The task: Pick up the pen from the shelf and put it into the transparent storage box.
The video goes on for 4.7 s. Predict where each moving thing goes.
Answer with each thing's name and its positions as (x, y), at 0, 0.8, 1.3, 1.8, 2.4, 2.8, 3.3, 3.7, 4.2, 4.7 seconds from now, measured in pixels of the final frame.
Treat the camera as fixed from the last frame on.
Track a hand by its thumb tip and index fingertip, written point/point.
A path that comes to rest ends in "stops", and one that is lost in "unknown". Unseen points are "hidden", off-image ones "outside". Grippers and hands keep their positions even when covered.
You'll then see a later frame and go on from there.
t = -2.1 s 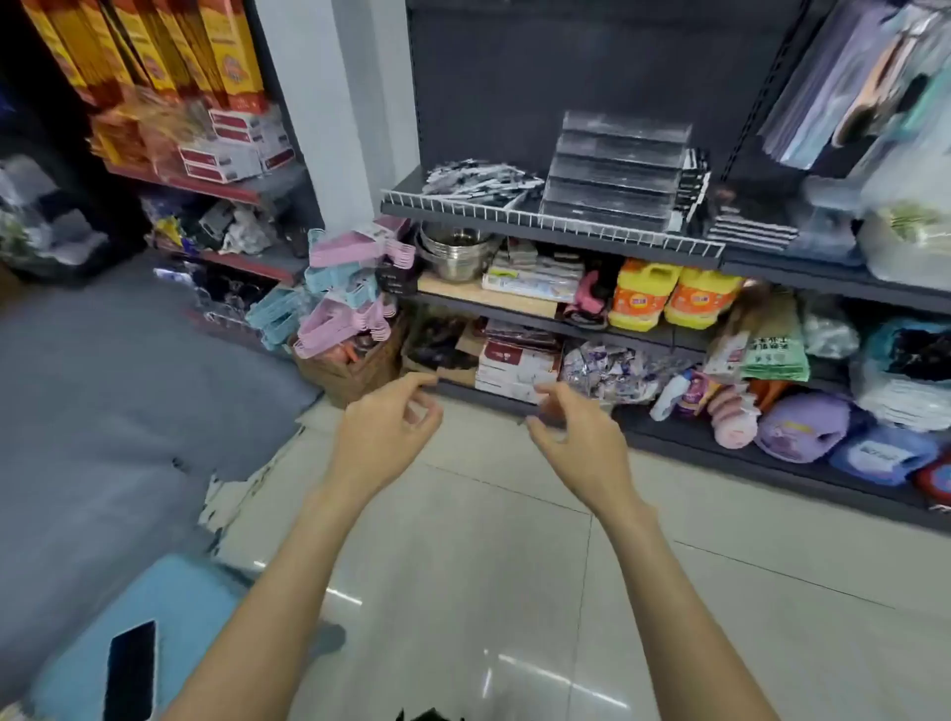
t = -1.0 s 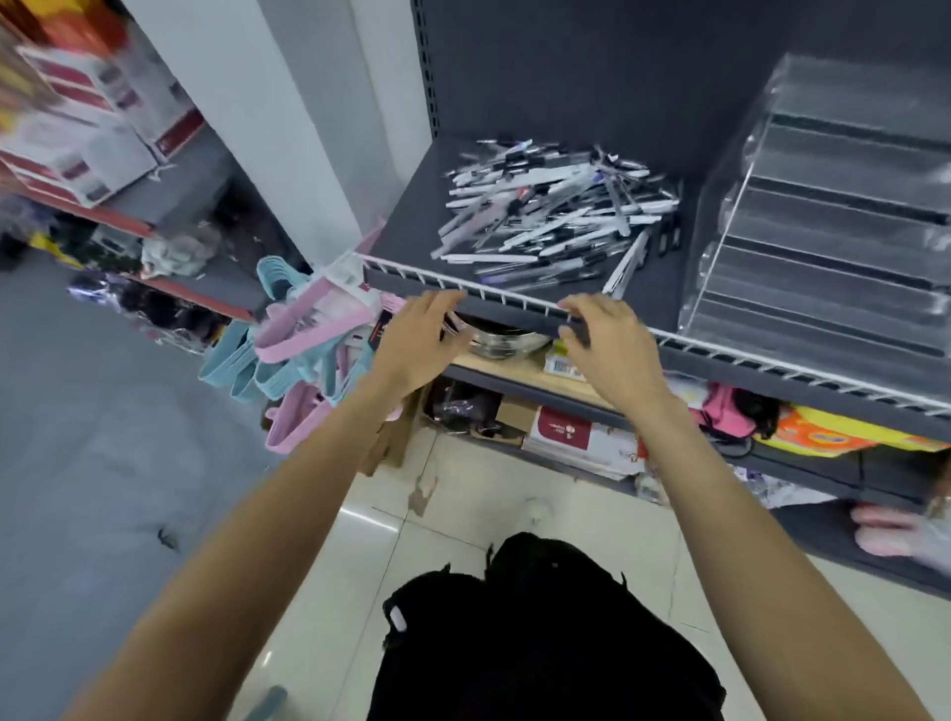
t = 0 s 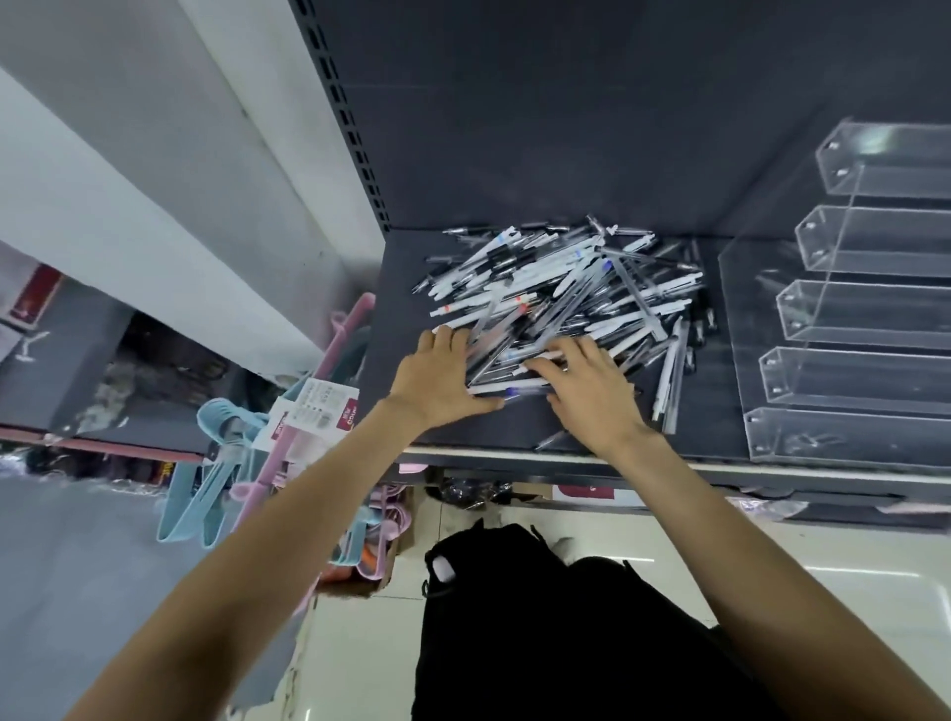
frosted pen with red end: (495, 333) (487, 325) (426, 327) (506, 358) (492, 380) (486, 388) (508, 392) (564, 222) (530, 299) (488, 299)
frosted gray pen: hidden hidden hidden (531, 350) (504, 380) (497, 382) (518, 309) (536, 248) (503, 299) (462, 301)
frosted gray pen: hidden hidden hidden hidden hidden hidden hidden (534, 255) (495, 303) (454, 306)
clear pen with black grip: hidden hidden hidden (573, 324) (538, 344) (513, 379) (529, 407) (477, 348) (483, 317) (450, 320)
clear pen with black grip: hidden hidden hidden (560, 335) (526, 364) (507, 393) (521, 421) (471, 365) (489, 329) (455, 331)
left hand: (502, 396)/(464, 331) (478, 346)/(465, 336) (455, 324)/(461, 320) (538, 357)/(558, 349) (523, 381)/(541, 368) (518, 384)/(533, 372) (536, 411)/(542, 422) (473, 379)/(489, 373) (512, 329)/(512, 325) (487, 330)/(498, 323)
right hand: (568, 404)/(540, 371) (561, 433)/(540, 386) (553, 395)/(542, 359) (574, 287)/(566, 308) (513, 306)/(511, 295) (505, 322)/(491, 310) (521, 374)/(500, 368) (594, 240)/(586, 217) (541, 325)/(543, 306) (508, 327)/(505, 327)

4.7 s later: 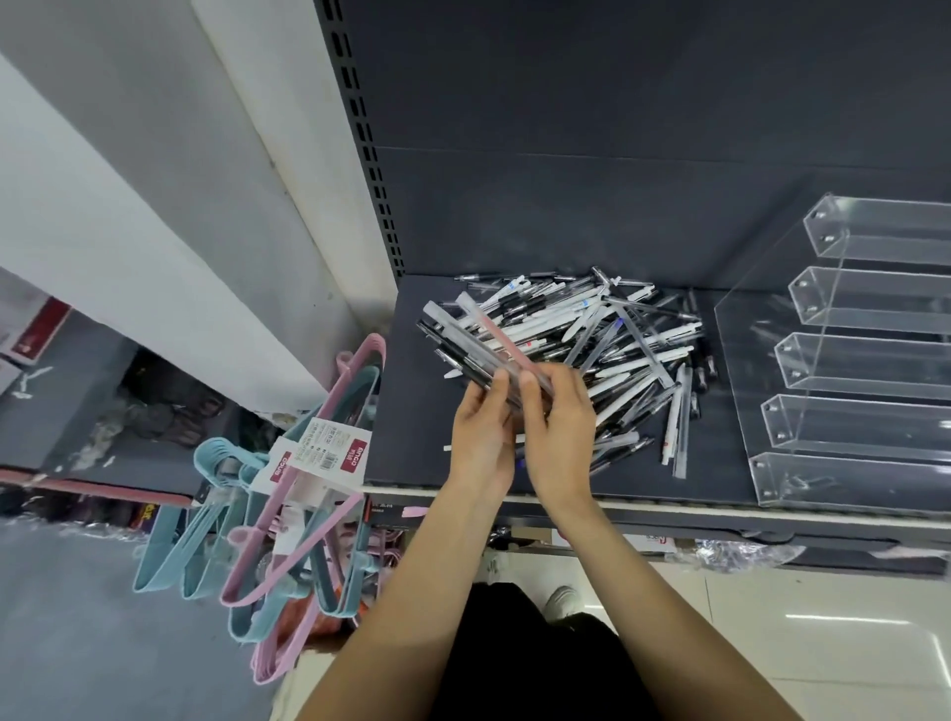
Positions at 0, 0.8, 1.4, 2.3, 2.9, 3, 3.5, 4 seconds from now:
frosted pen with red end: (508, 345) (717, 389) outside outside stops
frosted gray pen: (483, 346) (699, 377) outside outside outside outside outside outside
frosted gray pen: (475, 351) (729, 388) outside outside outside outside outside outside
clear pen with black grip: (471, 364) (689, 386) outside outside outside outside outside outside
clear pen with black grip: (475, 375) (694, 422) outside outside outside outside outside outside
left hand: (506, 375)/(518, 368) (724, 404)/(745, 393) outside outside outside outside outside outside
right hand: (528, 372)/(524, 372) (746, 439)/(748, 435) outside outside outside outside outside outside

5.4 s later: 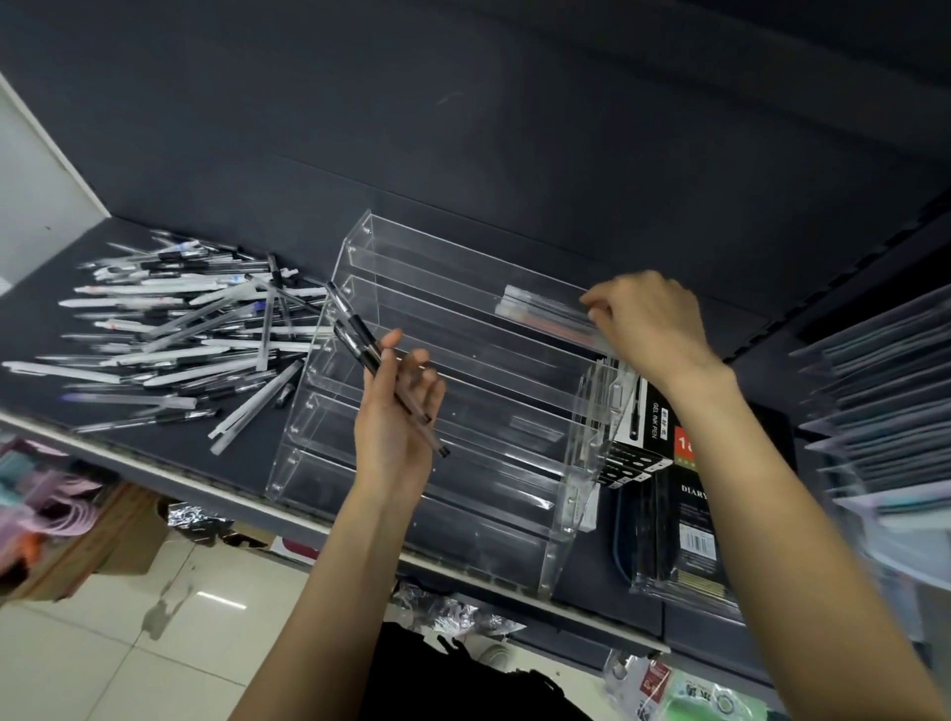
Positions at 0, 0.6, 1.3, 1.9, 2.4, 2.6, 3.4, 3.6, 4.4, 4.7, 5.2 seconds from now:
frosted gray pen: (562, 306) (525, 297) hidden hidden hidden hidden hidden hidden hidden hidden hidden
clear pen with black grip: (374, 351) (319, 301) (425, 261) hidden hidden hidden hidden (410, 275) stops
clear pen with black grip: (392, 389) (334, 354) (296, 335) (352, 270) (415, 244) (425, 264) (431, 273) (413, 270) stops
left hand: (394, 347)/(408, 331) (327, 308)/(369, 281) (285, 292)/(323, 293) (356, 246)/(367, 248) (355, 206)/(360, 206) (397, 262)/(413, 253) (385, 279)/(409, 245) (251, 248)/(277, 231) (68, 390)/(86, 350) (90, 383)/(104, 364) (84, 378)/(95, 359)
right hand: (600, 300)/(584, 296) (351, 374)/(347, 363) (458, 270)/(443, 260) (443, 230)/(420, 222) (475, 248)/(471, 241) (463, 263)/(457, 263) (473, 266)/(454, 265) (431, 246)/(410, 223) (138, 413)/(144, 373) (159, 443)/(156, 399) (167, 442)/(147, 420)

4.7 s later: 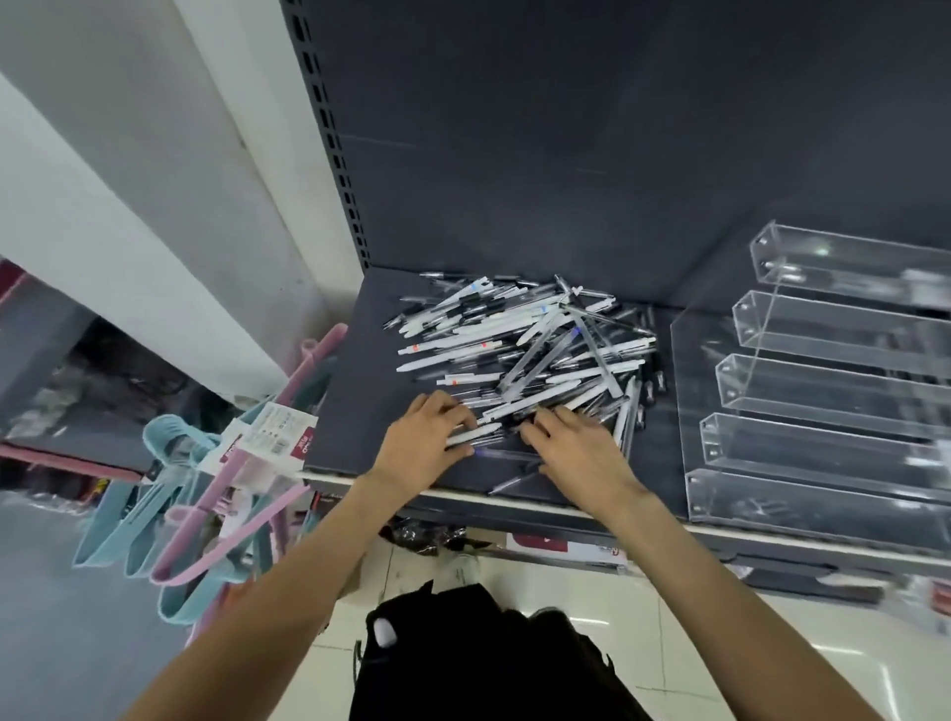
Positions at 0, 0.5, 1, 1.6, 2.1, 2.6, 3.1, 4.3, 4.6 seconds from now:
white retractable pen: (464, 437) (459, 427) (473, 428) (453, 418) (408, 396) (501, 388) (524, 409) (481, 430) (478, 434)
frosted pen with blue end: (513, 453) (513, 453) (513, 453) (520, 453) (527, 424) (620, 351) (601, 349) (553, 366) (535, 382)
clear pen with black cap: hidden hidden hidden hidden hidden (591, 363) (569, 366) (512, 389) (511, 392)
clear pen with black grip: hidden hidden hidden hidden hidden (566, 403) (550, 421) (505, 407) (502, 411)
clear pen with black cap: hidden hidden hidden hidden (436, 362) (531, 341) (550, 363) (495, 383) (495, 387)
left hand: (473, 443)/(470, 422) (463, 439)/(457, 419) (477, 448)/(469, 420) (461, 428)/(449, 422) (425, 376)/(446, 376) (524, 351)/(548, 366) (554, 377)/(571, 376) (512, 395)/(529, 380) (511, 404)/(523, 400)
right hand: (562, 488)/(539, 447) (577, 486)/(545, 468) (565, 455)/(539, 441) (571, 469)/(539, 451) (549, 439)/(533, 428) (606, 324)/(604, 335) (574, 343)/(574, 344) (522, 374)/(538, 330) (536, 349)/(536, 351)

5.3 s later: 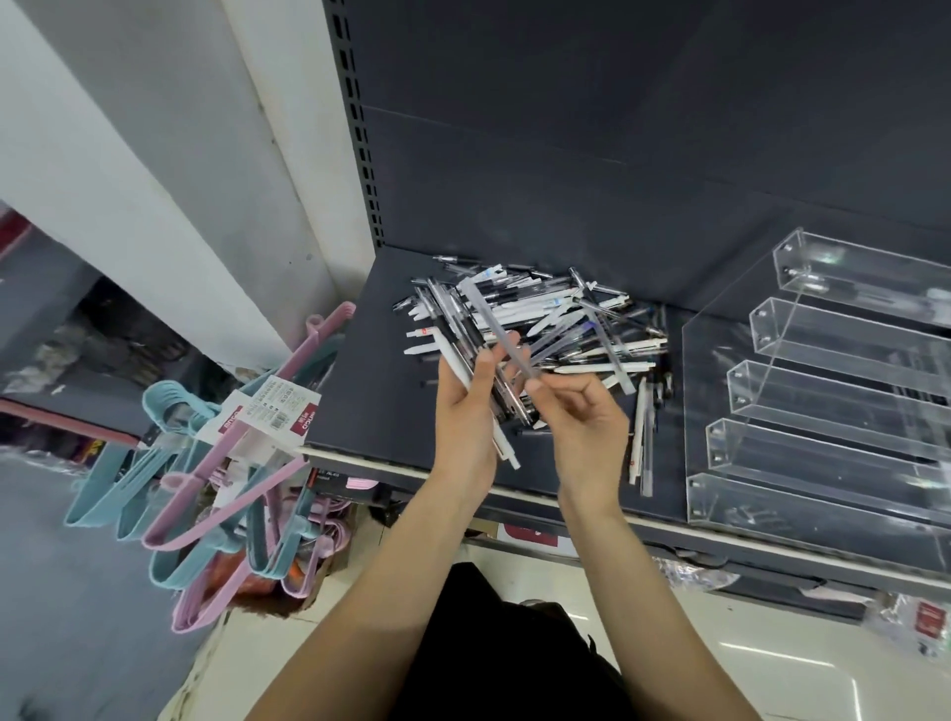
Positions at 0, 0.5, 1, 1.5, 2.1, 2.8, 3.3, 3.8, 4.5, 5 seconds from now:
white retractable pen: (474, 397) (451, 420) (423, 440) (435, 396) (415, 382) (688, 423) (922, 464) (922, 395) (939, 391) (870, 417)
frosted pen with blue end: (502, 339) (489, 396) (454, 406) (457, 370) (427, 339) (706, 390) outside outside outside outside
clear pen with black cap: (478, 357) (482, 367) (526, 273) (457, 363) (409, 332) (696, 389) (933, 429) (939, 367) outside outside
clear pen with black grip: (470, 363) (472, 385) (439, 381) (442, 363) (404, 342) (686, 393) (914, 435) (922, 371) (942, 361) (865, 387)
clear pen with black cap: (461, 363) (463, 375) (427, 386) (428, 356) (393, 344) (680, 395) (923, 439) (925, 368) (942, 358) (865, 387)
left hand: (490, 350)/(491, 331) (483, 384)/(495, 375) (446, 398)/(461, 384) (446, 356)/(473, 353) (426, 332)/(432, 310) (723, 401)/(737, 379) (948, 439)/outside outside outside (901, 386)/(896, 351)
right hand: (528, 385)/(540, 382) (493, 313)/(498, 301) (532, 260)/(533, 265) (469, 389)/(471, 383) (477, 419)/(491, 417) (773, 454)/(767, 449) outside outside outside outside

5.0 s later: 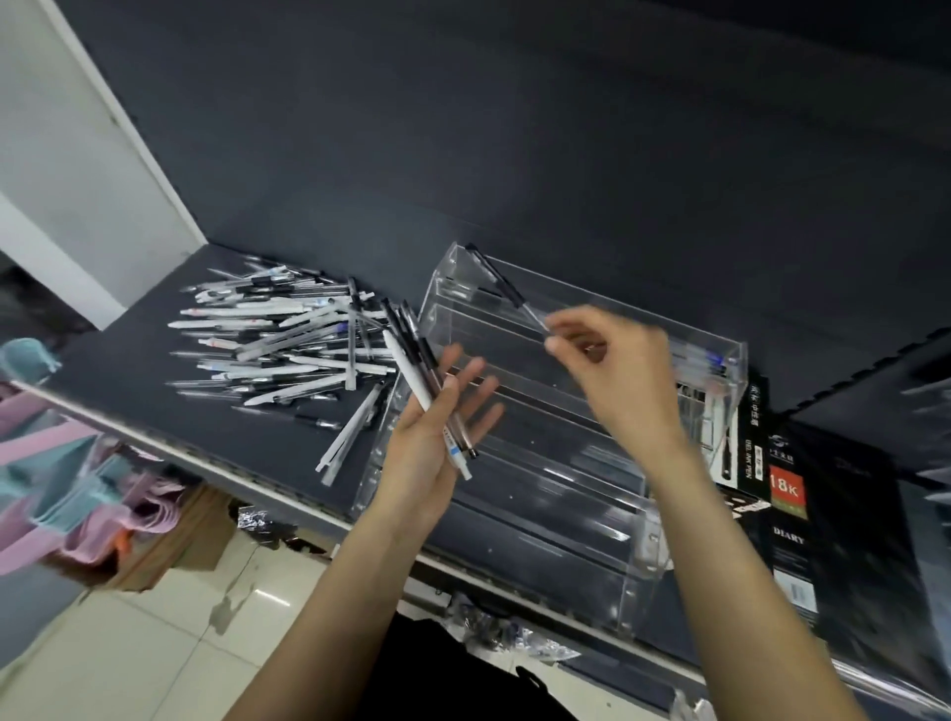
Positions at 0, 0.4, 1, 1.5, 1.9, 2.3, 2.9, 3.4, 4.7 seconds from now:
white retractable pen: (426, 404) (380, 395) (422, 376) (412, 385) (400, 383) (409, 388) (418, 397) (405, 388) (636, 395)
clear pen with black grip: (441, 379) (394, 374) (431, 349) (540, 279) (513, 290) (514, 292) (509, 293) stops
clear pen with black cap: (423, 375) (372, 368) (409, 347) (402, 354) (388, 346) (408, 357) (505, 286) (506, 289) (518, 287)
left hand: (457, 378)/(468, 348) (397, 356)/(413, 341) (431, 334)/(456, 303) (418, 343)/(444, 330) (396, 343)/(406, 324) (413, 355)/(421, 326) (424, 361)/(444, 338) (394, 357)/(423, 338) (526, 392)/(528, 379)
right hand: (546, 343)/(541, 324) (536, 288)/(526, 282) (442, 367)/(444, 348) (567, 282)/(556, 276) (552, 284)/(533, 281) (548, 288)/(523, 282) (539, 321)/(536, 311) (539, 298)/(526, 291) (673, 412)/(667, 404)

